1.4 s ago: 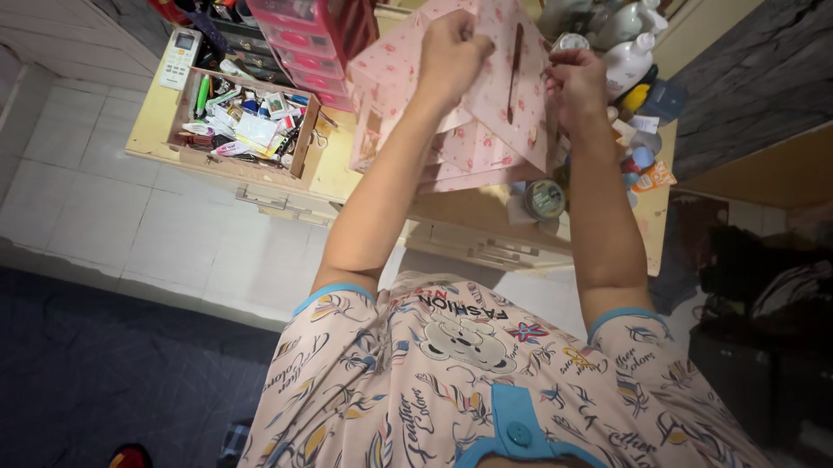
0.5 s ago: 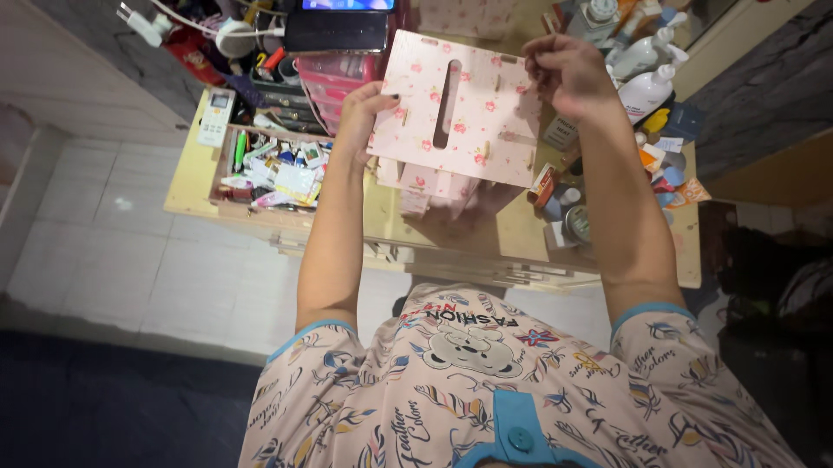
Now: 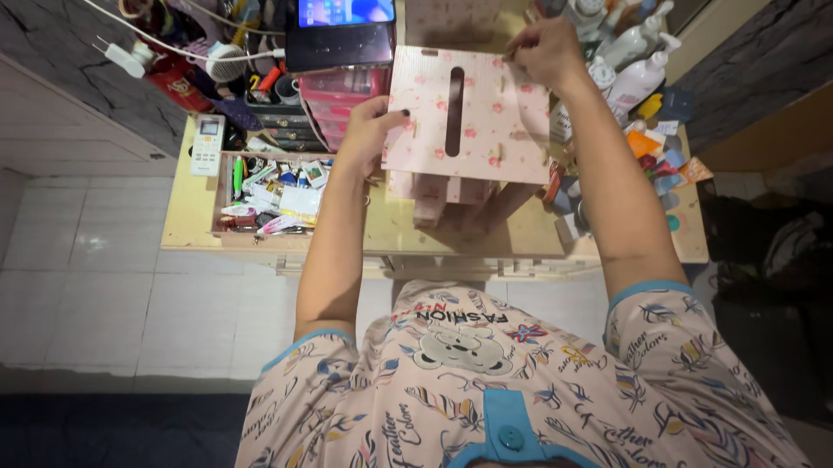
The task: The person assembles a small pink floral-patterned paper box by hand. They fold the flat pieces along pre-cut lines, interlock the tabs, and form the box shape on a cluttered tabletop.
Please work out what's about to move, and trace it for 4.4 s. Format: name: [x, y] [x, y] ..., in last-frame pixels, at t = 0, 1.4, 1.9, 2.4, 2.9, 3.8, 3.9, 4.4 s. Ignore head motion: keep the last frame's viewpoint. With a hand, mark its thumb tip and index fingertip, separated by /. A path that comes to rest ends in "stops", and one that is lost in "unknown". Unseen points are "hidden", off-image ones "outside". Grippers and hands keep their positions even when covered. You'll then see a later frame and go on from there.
pink floral slotted panel: [467, 114] [461, 125] [461, 125] [471, 130] [466, 133] [452, 132] stops
pink floral organizer box body: [458, 195] [451, 204] [451, 204] [456, 208] [453, 209] stops
left hand: [405, 119]/[410, 107] [334, 49]/[324, 48] [358, 29]/[353, 26] [436, 68]/[445, 58] [435, 75]/[444, 66] [423, 38]/[411, 32] [354, 41]/[339, 36] [333, 45]/[317, 37]
right hand: [519, 55]/[511, 50] [474, 54]/[457, 31] [524, 59]/[519, 51] [515, 69]/[517, 62] [518, 65]/[514, 61] [503, 62]/[502, 53] [513, 69]/[508, 63] [514, 91]/[504, 85]

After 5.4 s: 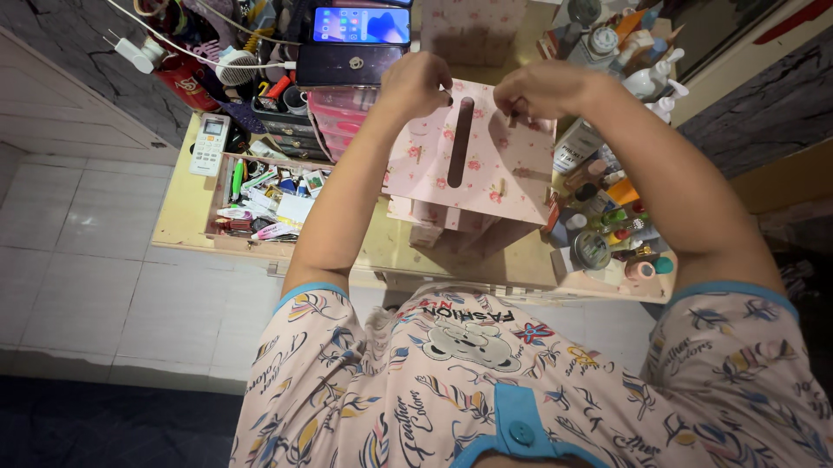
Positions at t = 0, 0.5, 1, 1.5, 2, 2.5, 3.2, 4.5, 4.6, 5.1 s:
pink floral slotted panel: [471, 149] [471, 149] [471, 149] [471, 149] [471, 149] [471, 149] [544, 130] [520, 145] stops
pink floral organizer box body: [458, 224] [458, 224] [458, 224] [458, 224] [458, 224] [458, 224] [516, 207] [499, 217] stops
left hand: [444, 100]/[445, 88] [484, 116]/[484, 104] [462, 87]/[465, 80] [361, 52]/[364, 51] [477, 71]/[490, 68] [520, 142]/[529, 137] [523, 147]/[532, 142] [445, 69]/[442, 68] [395, 60]/[391, 55] [390, 48]/[388, 43]
right hand: [527, 106]/[514, 114] [515, 113]/[511, 107] [482, 90]/[483, 83] [532, 120]/[522, 112] [562, 175]/[543, 167] [567, 171]/[560, 166] [576, 166]/[571, 167] [487, 97]/[486, 80] [504, 95]/[502, 82] [588, 111]/[578, 100]

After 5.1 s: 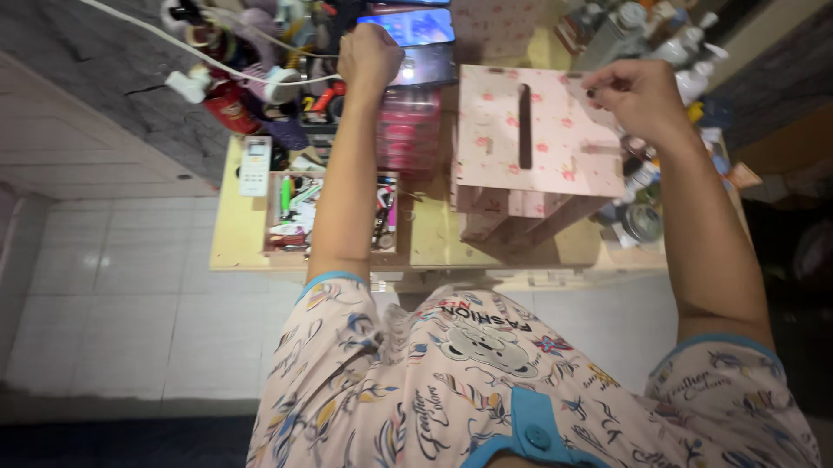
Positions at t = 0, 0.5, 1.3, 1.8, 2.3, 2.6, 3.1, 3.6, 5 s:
pink floral slotted panel: [539, 130] [544, 117] [553, 113] [530, 114] [517, 122] [517, 122] [517, 122] [517, 122] [536, 105]
pink floral organizer box body: [521, 208] [526, 193] [525, 197] [507, 195] [498, 198] [498, 198] [498, 198] [498, 198] [523, 181]
left hand: [392, 52]/[391, 47] [546, 123]/[560, 114] [535, 132]/[547, 125] [514, 133]/[521, 122] [536, 112]/[534, 107] [500, 80]/[502, 85] [370, 53]/[355, 45] [475, 59]/[476, 49] [530, 108]/[529, 92]
right hand: [597, 90]/[585, 80] [630, 153]/[615, 143] [625, 160]/[615, 157] [598, 166]/[595, 157] [552, 112]/[550, 103] [517, 88]/[518, 75] [578, 70]/[573, 56] [612, 89]/[590, 88] [599, 82]/[603, 83]

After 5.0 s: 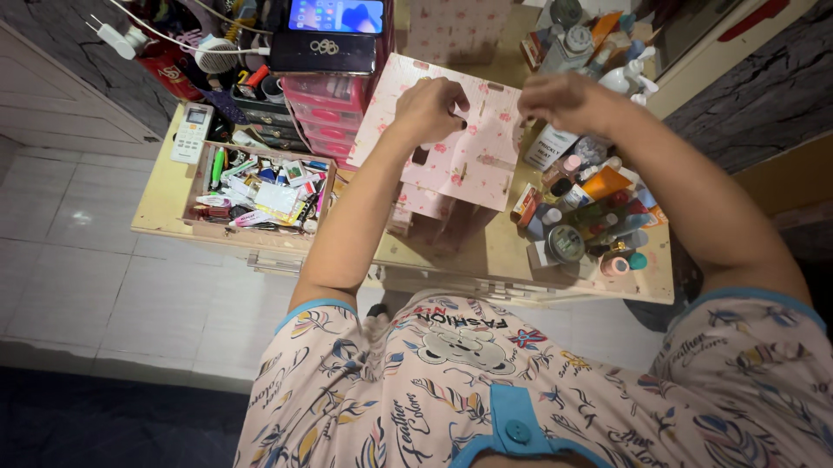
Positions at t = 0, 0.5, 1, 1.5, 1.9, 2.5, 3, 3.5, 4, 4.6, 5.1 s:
pink floral slotted panel: [439, 131] [450, 140] [450, 140] [450, 140] [467, 140] [495, 108] [611, 29] [557, 47] [517, 72] [531, 128] hidden
pink floral organizer box body: [429, 204] [437, 211] [437, 211] [437, 211] [437, 211] [437, 211] [488, 143] [510, 117] [516, 108] [516, 102] [501, 112]
left hand: [461, 125]/[460, 109] [474, 76]/[473, 68] [400, 56]/[399, 54] [327, 41]/[324, 41] [411, 107]/[409, 113] [426, 72]/[430, 76] [444, 97]/[429, 71] [437, 91]/[432, 105] [433, 98]/[426, 108] [434, 94]/[429, 105] [437, 110]/[426, 109]
right hand: [526, 108]/[529, 110] [483, 74]/[484, 72] [427, 58]/[423, 50] [562, 93]/[572, 78] [555, 116]/[555, 105] [575, 95]/[569, 80] [719, 18]/[727, 10] [589, 84]/[591, 73] [523, 114]/[525, 105] [512, 137]/[513, 131] [510, 137]/[509, 137]

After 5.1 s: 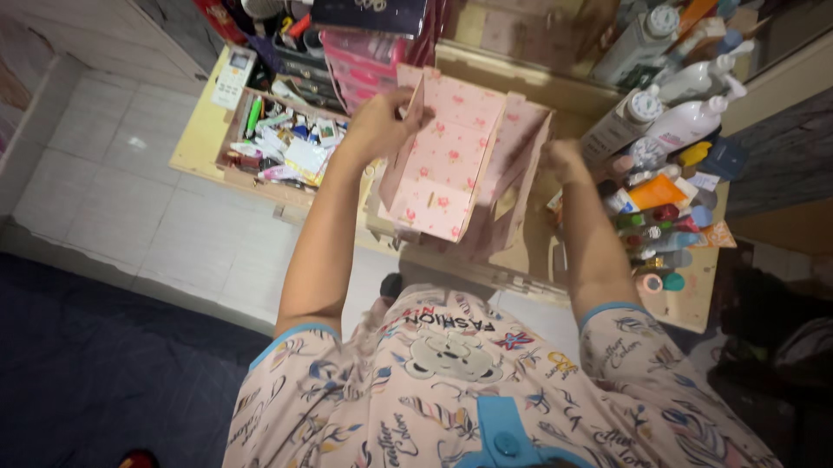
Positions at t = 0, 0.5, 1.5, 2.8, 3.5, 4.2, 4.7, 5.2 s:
pink floral organizer box body: [458, 162] [443, 178] [468, 186] [463, 179] [460, 181] [414, 210] [414, 210] [435, 196]
left hand: [431, 113]/[423, 107] [391, 143]/[389, 135] [423, 174]/[422, 172] [422, 174]/[418, 173] [422, 175]/[420, 174] [437, 130]/[442, 125] outside [368, 34]/[370, 27]
right hand: [540, 137]/[539, 137] [566, 125]/[563, 112] [468, 202]/[471, 201] [460, 190]/[463, 187] [462, 205]/[474, 204] [442, 128]/[442, 135] [500, 145]/[499, 135] [515, 199]/[524, 166]

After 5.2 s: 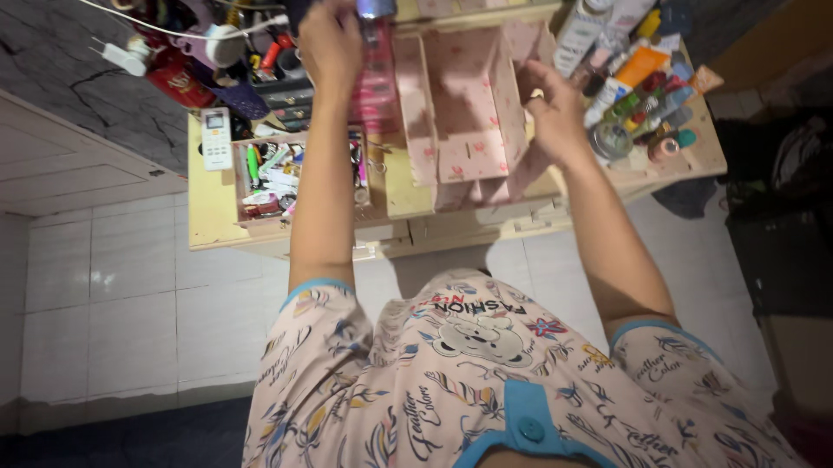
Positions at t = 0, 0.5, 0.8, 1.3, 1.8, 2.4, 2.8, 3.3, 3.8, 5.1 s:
pink floral organizer box body: [471, 110] [477, 102] [467, 94] [452, 92] [473, 107] [471, 114] [499, 109] [536, 101] [489, 85] [486, 105]
left hand: [346, 15]/[345, 9] [422, 138]/[421, 123] [403, 132]/[412, 114] [394, 129]/[397, 116] [397, 85]/[395, 93] [402, 129]/[399, 115] [457, 93]/[450, 71] [474, 77]/[472, 57] [428, 127]/[427, 111] [437, 132]/[427, 119]
right hand: [530, 101]/[526, 69] [511, 144]/[501, 136] [495, 133]/[489, 133] [490, 136]/[481, 138] [541, 133]/[537, 129] [542, 92]/[530, 74] [585, 133]/[575, 108] [595, 139]/[616, 97] [538, 170]/[562, 133] [541, 129]/[547, 124]

